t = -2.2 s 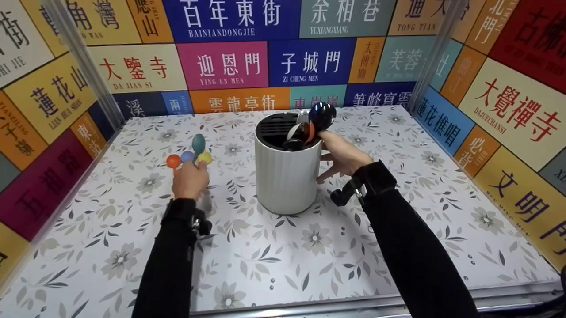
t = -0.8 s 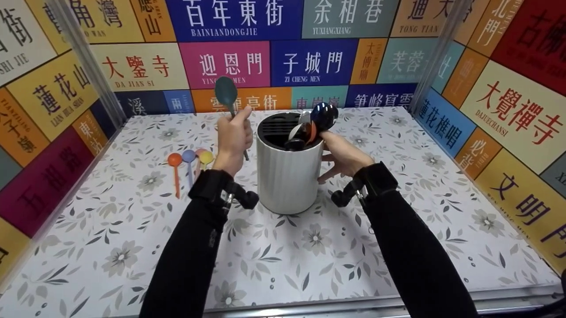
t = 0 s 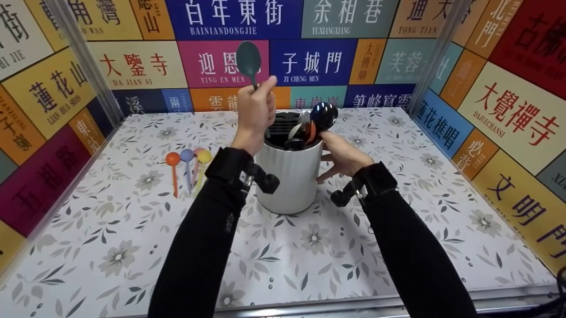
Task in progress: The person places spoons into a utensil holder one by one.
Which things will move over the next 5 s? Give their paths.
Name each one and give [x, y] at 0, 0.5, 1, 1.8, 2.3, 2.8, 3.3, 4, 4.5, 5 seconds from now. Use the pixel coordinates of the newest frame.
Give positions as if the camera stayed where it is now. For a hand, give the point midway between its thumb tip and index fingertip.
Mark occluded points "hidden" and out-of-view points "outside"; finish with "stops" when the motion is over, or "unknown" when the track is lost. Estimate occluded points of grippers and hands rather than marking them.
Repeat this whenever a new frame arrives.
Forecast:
dark teal spoon: [250, 69] [279, 77] [288, 93] [293, 133] stops
left hand: [274, 89] [295, 99] [305, 104] [309, 85] [282, 79] [236, 96] [197, 127] [182, 173] [183, 181] [182, 181]

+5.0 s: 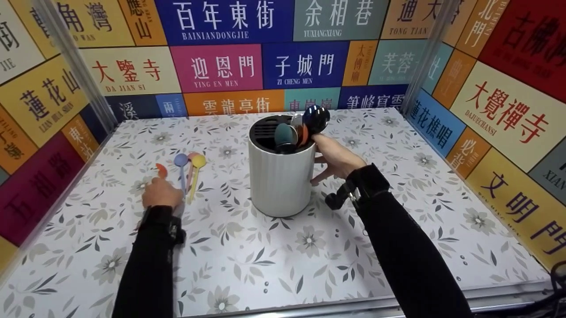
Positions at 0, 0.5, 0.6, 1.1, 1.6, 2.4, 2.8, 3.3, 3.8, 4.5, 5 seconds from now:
orange spoon: [162, 171] [172, 174] [174, 173] [158, 146] [164, 133] [180, 107] [201, 85] [224, 70] [247, 72] [269, 98] [272, 121]
left hand: [176, 186] [175, 186] [176, 184] [175, 167] [189, 151] [209, 125] [233, 105] [252, 95] [273, 98] [288, 103] [288, 91]

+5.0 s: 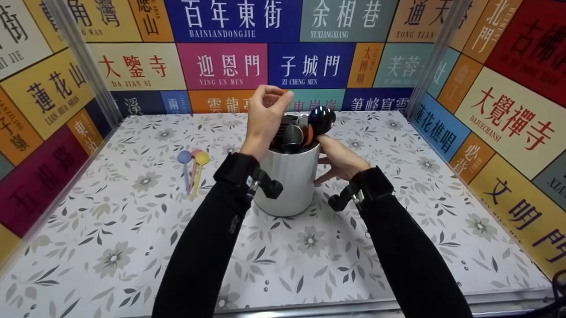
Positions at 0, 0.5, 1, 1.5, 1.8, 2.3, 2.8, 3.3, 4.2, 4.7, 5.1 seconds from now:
orange spoon: [277, 119] [278, 139] stops
yellow spoon: [200, 166] [200, 166] [200, 166] [200, 166] [200, 166] [200, 166] [206, 164] [205, 170] [204, 133] [213, 118] [221, 104]
left hand: [294, 91] [276, 83] [246, 102] [216, 133] [205, 152] [204, 176] [206, 180] [204, 183] [217, 154] [234, 137] [242, 125]

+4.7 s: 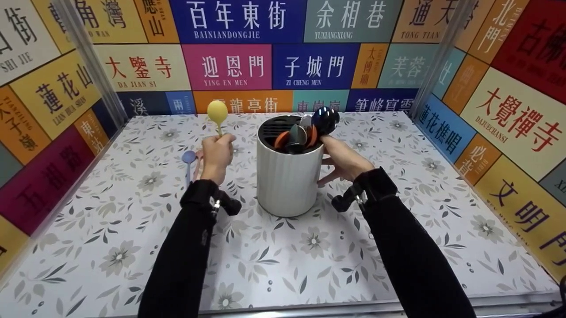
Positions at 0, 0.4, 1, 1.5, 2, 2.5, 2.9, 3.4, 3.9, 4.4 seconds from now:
yellow spoon: [218, 118] [226, 105] [239, 80] [249, 69] [266, 78] [266, 99] [282, 128] stops
left hand: [238, 138] [246, 126] [259, 105] [272, 95] [285, 102] [292, 97] [281, 76] [272, 84] [246, 110] [222, 140]

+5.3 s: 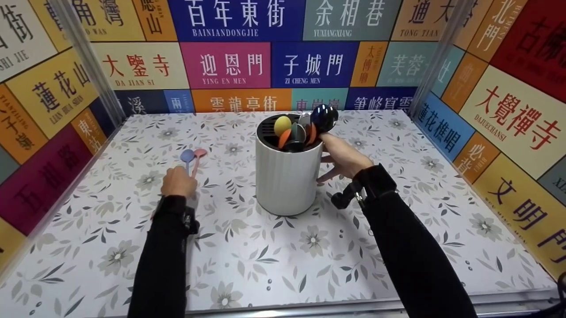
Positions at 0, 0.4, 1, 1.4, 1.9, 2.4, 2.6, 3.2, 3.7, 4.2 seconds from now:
light blue spoon: [187, 160] [188, 160] [190, 166] [181, 149] [187, 120] [214, 108] [223, 102] [240, 77] [250, 59] [260, 64]
left hand: [197, 175] [197, 179] [197, 179] [196, 168] [213, 145] [233, 135] [242, 130] [264, 109] [272, 93] [283, 95]

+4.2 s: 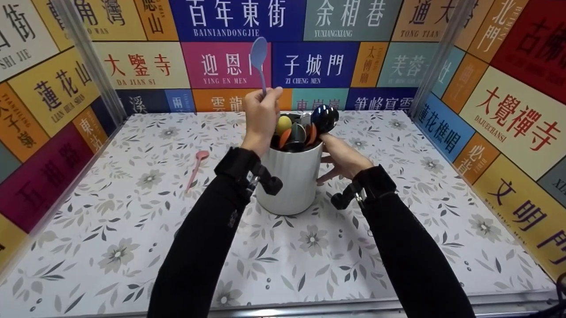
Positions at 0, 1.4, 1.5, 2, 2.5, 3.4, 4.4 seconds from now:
light blue spoon: [260, 64] [293, 134] stops
left hand: [282, 95] [282, 83] [278, 86] [246, 102] [212, 128] [204, 176] [198, 183]

